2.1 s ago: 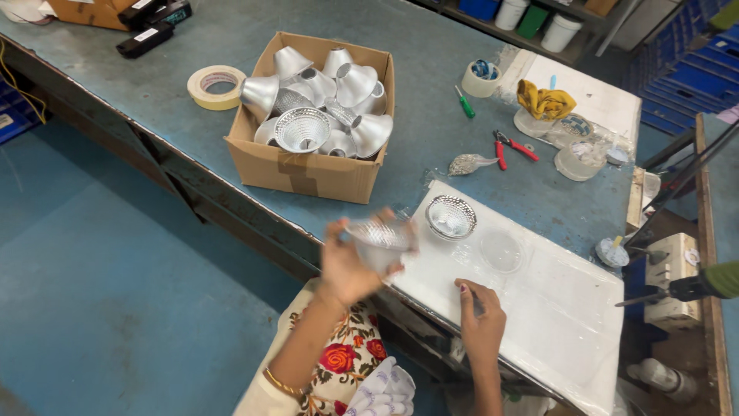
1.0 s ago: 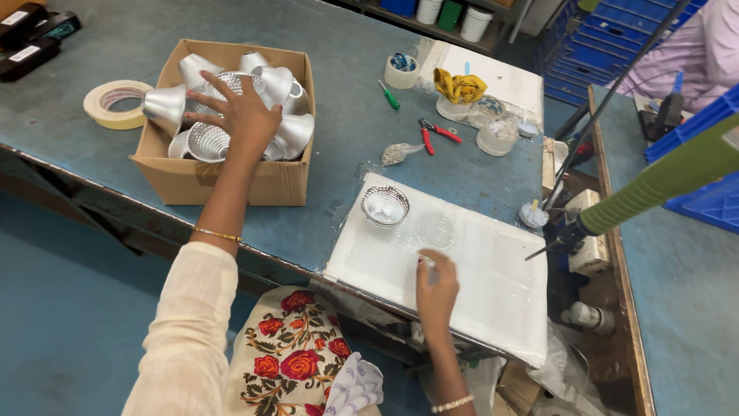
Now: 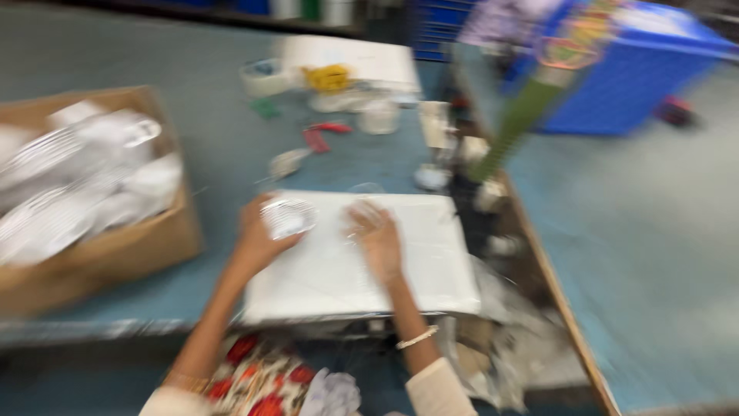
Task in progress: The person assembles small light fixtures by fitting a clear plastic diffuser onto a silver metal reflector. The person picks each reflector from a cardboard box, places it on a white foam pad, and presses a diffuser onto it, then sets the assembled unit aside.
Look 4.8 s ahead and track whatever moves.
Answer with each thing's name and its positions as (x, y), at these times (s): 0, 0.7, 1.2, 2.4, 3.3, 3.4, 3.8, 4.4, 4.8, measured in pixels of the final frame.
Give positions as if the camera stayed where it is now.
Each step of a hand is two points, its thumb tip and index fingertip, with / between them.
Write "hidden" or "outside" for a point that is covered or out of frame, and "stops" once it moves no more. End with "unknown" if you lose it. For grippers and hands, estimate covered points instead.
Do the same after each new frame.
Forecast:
silver metal reflector: (286, 217) (335, 270) hidden (344, 318) (345, 320) (345, 320) (344, 315) (325, 293) (321, 301)
clear plastic diffuser disc: (367, 208) (399, 264) (383, 266) (351, 315) (353, 318) (353, 318) (352, 313) (336, 289) (332, 297)
right hand: (385, 216)/(362, 201) (375, 279)/(412, 247) (368, 295)/(386, 240) (348, 366)/(354, 275) (352, 368)/(356, 278) (352, 368)/(356, 278) (358, 361)/(353, 279) (334, 313)/(329, 278) (332, 316)/(327, 283)

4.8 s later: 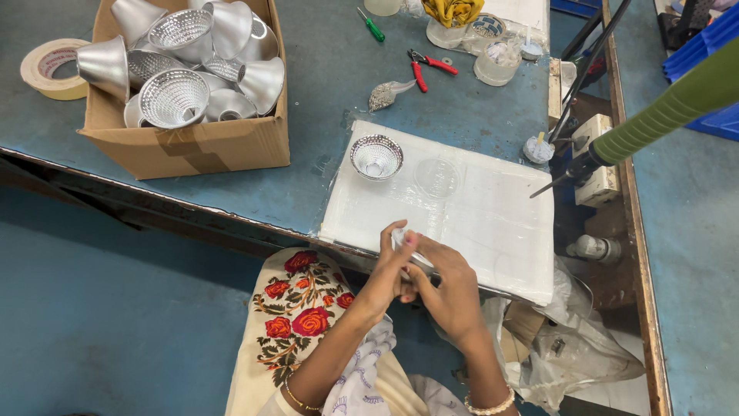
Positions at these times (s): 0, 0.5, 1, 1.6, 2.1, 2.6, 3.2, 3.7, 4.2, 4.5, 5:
silver metal reflector: (410, 253) (408, 266) (406, 260) outside outside outside stops
silver metal reflector: (376, 156) (376, 156) (376, 156) (376, 156) (376, 156) (376, 156) (381, 155) (422, 241) (426, 235) (435, 253) (436, 264)
clear plastic diffuser disc: (415, 251) (415, 259) (420, 252) outside outside hidden hidden hidden hidden hidden hidden
clear plastic diffuser disc: (436, 177) (436, 177) (436, 177) (436, 177) (436, 177) (436, 177) (462, 189) (461, 235) (434, 236) (441, 252) (449, 263)
left hand: (403, 234)/(409, 227) (385, 226)/(417, 263) (393, 231)/(409, 226) outside outside (400, 191)/(387, 119) (392, 178)/(379, 117) (424, 271)/(426, 213) (431, 263)/(415, 203) (432, 281)/(424, 221) (437, 301)/(440, 229)
right hand: (410, 269)/(411, 236) (415, 273)/(404, 246) (420, 260)/(415, 236) (447, 237)/(446, 226) (446, 233)/(445, 224) (418, 200)/(451, 170) (481, 192)/(458, 171) (470, 236)/(463, 217) (435, 253)/(441, 220) (439, 284)/(446, 223) (447, 299)/(459, 228)

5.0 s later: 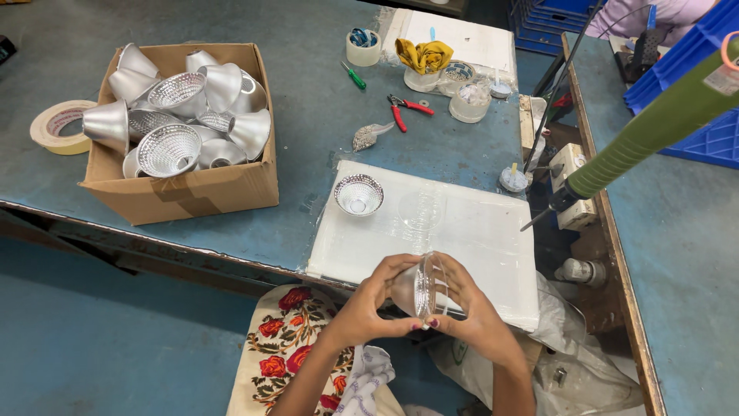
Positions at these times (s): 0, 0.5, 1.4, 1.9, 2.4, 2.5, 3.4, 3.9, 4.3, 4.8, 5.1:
silver metal reflector: (413, 290) (411, 284) (393, 282) (370, 261) (371, 264) (374, 268) (381, 282) (382, 282) (381, 280) (380, 270) (380, 268)
clear plastic diffuser disc: (428, 289) (423, 283) (405, 281) (374, 260) (376, 262) (379, 266) (392, 280) (392, 280) (391, 278) (386, 265) (387, 264)
left hand: (416, 327)/(416, 256) (422, 329)/(413, 253) (407, 305)/(400, 249) (362, 257)/(366, 230) (361, 254)/(368, 237) (368, 259)/(373, 240) (389, 283)/(389, 264) (383, 279)/(389, 260) (385, 277)/(388, 257) (382, 266)/(376, 231) (386, 266)/(376, 237)
right hand: (426, 324)/(437, 254) (424, 322)/(434, 252) (413, 307)/(405, 257) (369, 288)/(375, 246) (369, 279)/(375, 253) (374, 282)/(378, 253) (395, 325)/(383, 244) (397, 321)/(382, 243) (397, 321)/(382, 244) (386, 284)/(381, 249) (389, 283)/(384, 250)

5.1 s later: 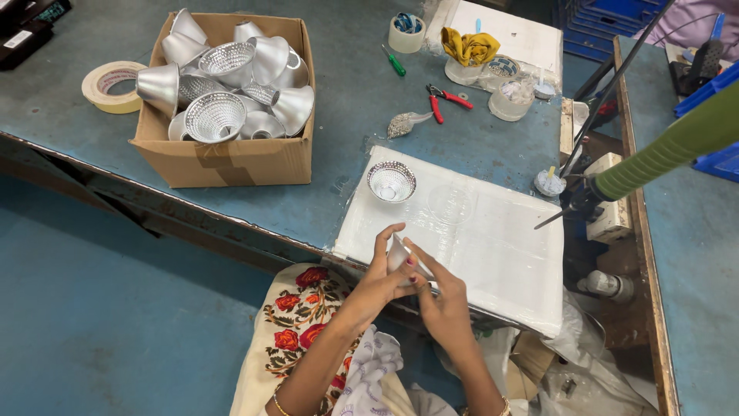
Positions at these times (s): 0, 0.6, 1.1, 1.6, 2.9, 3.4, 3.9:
silver metal reflector: (404, 259) (402, 267) (415, 271) (413, 260) (273, 117) stops
silver metal reflector: (391, 183) (391, 183) (391, 183) (391, 183) (391, 183) (396, 197) (390, 195)
clear plastic diffuser disc: (412, 255) (407, 259) (419, 263) (416, 251) (273, 115) stops
left hand: (413, 257)/(403, 227) (377, 232)/(413, 248) (411, 264)/(417, 256) (400, 250)/(405, 242) (367, 177)/(358, 148) (404, 213)/(384, 214) (388, 212)/(381, 211)
right hand: (414, 273)/(412, 241) (408, 280)/(402, 251) (418, 270)/(417, 254) (433, 257)/(432, 243) (448, 246)/(442, 244) (430, 226)/(460, 206) (433, 214)/(461, 198)

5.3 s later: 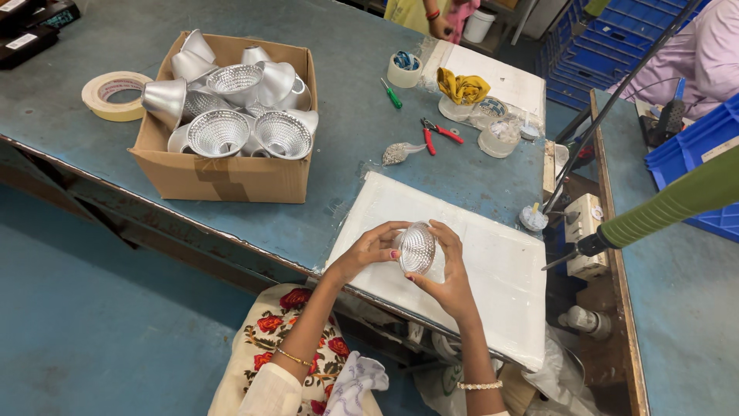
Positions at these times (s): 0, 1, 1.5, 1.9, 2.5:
silver metal reflector: (413, 247) (405, 241) (385, 232) (371, 235) (379, 220)
clear plastic diffuser disc: (419, 247) (407, 240) (388, 231) (375, 230) (379, 218)
left hand: (397, 256)/(412, 226) (398, 244)/(405, 212) (390, 228)/(387, 206) (354, 205)/(388, 216) (373, 211)/(370, 196)
right hand: (405, 277)/(429, 229) (407, 259)/(411, 226) (390, 243)/(390, 222) (375, 245)/(375, 217) (404, 247)/(408, 223)

